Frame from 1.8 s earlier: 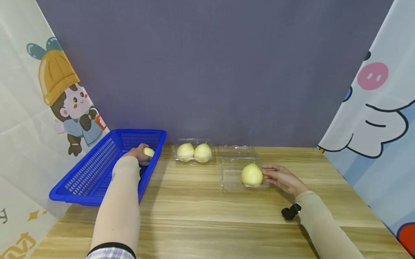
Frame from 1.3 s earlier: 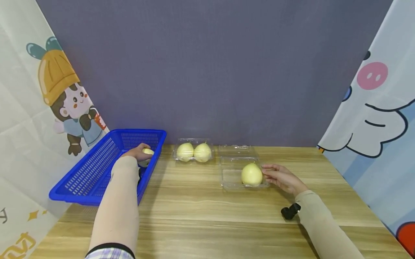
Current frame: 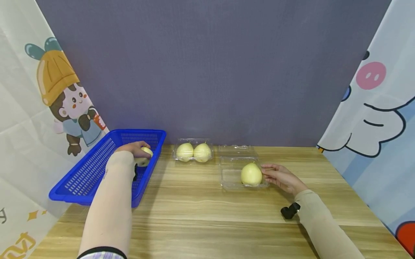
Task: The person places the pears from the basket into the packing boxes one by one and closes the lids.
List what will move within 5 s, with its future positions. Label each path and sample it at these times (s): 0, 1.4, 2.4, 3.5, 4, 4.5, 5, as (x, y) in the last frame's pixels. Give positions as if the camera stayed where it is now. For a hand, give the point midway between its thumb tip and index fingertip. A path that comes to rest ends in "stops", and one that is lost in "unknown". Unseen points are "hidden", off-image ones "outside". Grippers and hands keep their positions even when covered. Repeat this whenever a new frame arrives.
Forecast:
pale yellow pear: (144, 155) (146, 145) (159, 144) (178, 152) (189, 156) (199, 158) (212, 161)
left hand: (150, 154) (153, 141) (165, 142) (185, 152) (195, 157) (205, 158) (220, 161)

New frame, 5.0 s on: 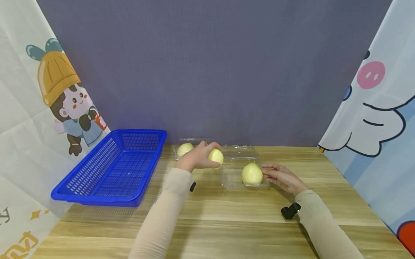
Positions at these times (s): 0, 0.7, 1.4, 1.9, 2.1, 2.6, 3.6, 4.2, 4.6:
pale yellow pear: (215, 158) (231, 163) (234, 169) (234, 171) stops
left hand: (222, 159) (239, 164) (242, 169) (243, 173) (244, 174) (243, 175) (241, 172) (229, 164) (222, 165)

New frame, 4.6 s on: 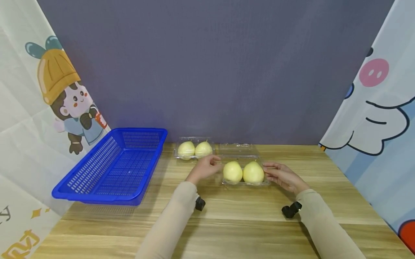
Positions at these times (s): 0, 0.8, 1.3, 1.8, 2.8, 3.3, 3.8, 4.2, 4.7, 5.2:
right hand: (266, 169) (267, 168) (267, 167) (267, 160) (263, 156) (262, 154) (262, 154) (262, 154) (263, 151) (265, 148)

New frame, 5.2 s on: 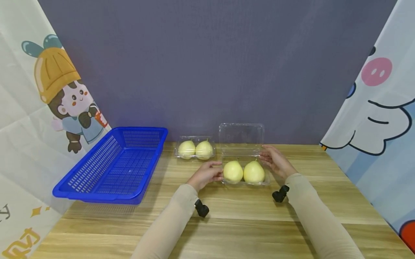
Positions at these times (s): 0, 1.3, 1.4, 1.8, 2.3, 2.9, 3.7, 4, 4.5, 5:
right hand: (266, 147) (266, 151) (266, 152) (264, 153) (266, 155) stops

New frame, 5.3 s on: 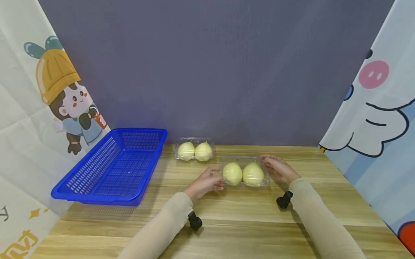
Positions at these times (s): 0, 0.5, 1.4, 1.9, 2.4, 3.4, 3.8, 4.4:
right hand: (265, 159) (269, 162) (272, 180) (270, 186) stops

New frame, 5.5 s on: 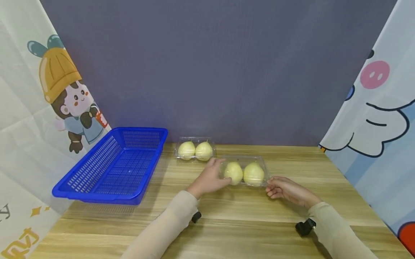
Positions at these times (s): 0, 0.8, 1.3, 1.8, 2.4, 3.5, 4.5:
right hand: (270, 187) (271, 186) (273, 180) (269, 170) (261, 177) (261, 176) (258, 168)

